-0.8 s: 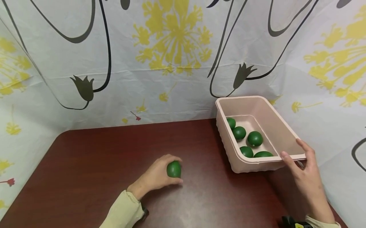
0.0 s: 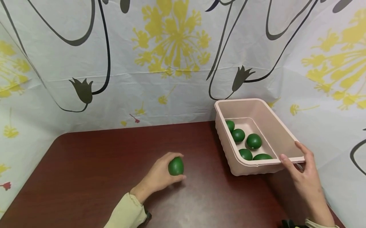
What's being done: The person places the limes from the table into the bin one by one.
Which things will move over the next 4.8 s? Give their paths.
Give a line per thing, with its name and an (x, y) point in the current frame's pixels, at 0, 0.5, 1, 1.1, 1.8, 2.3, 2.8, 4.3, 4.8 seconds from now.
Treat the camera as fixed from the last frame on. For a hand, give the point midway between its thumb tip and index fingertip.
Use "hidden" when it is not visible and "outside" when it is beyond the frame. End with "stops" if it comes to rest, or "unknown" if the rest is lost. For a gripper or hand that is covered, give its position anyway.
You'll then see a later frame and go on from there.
green lime: (176, 167) (180, 164) (181, 163) (183, 162) (189, 160) (192, 159) (196, 156) (204, 153) (208, 153)
left hand: (188, 166) (192, 163) (194, 163) (195, 162) (202, 160) (205, 158) (209, 156) (218, 152) (221, 151)

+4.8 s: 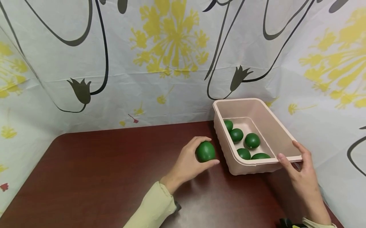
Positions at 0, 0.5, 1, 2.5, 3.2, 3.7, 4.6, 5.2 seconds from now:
green lime: (206, 152) (210, 151) (212, 150) (221, 146) (227, 145) (232, 145) (239, 144) (245, 144)
left hand: (219, 150) (223, 150) (226, 148) (234, 144) (241, 143) (246, 142) (252, 142) (258, 142)

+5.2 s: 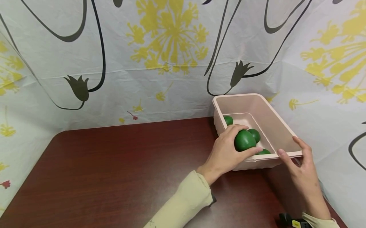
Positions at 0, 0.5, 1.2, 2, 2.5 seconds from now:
left hand: (258, 139) (256, 139) (241, 144) (205, 152) (187, 156)

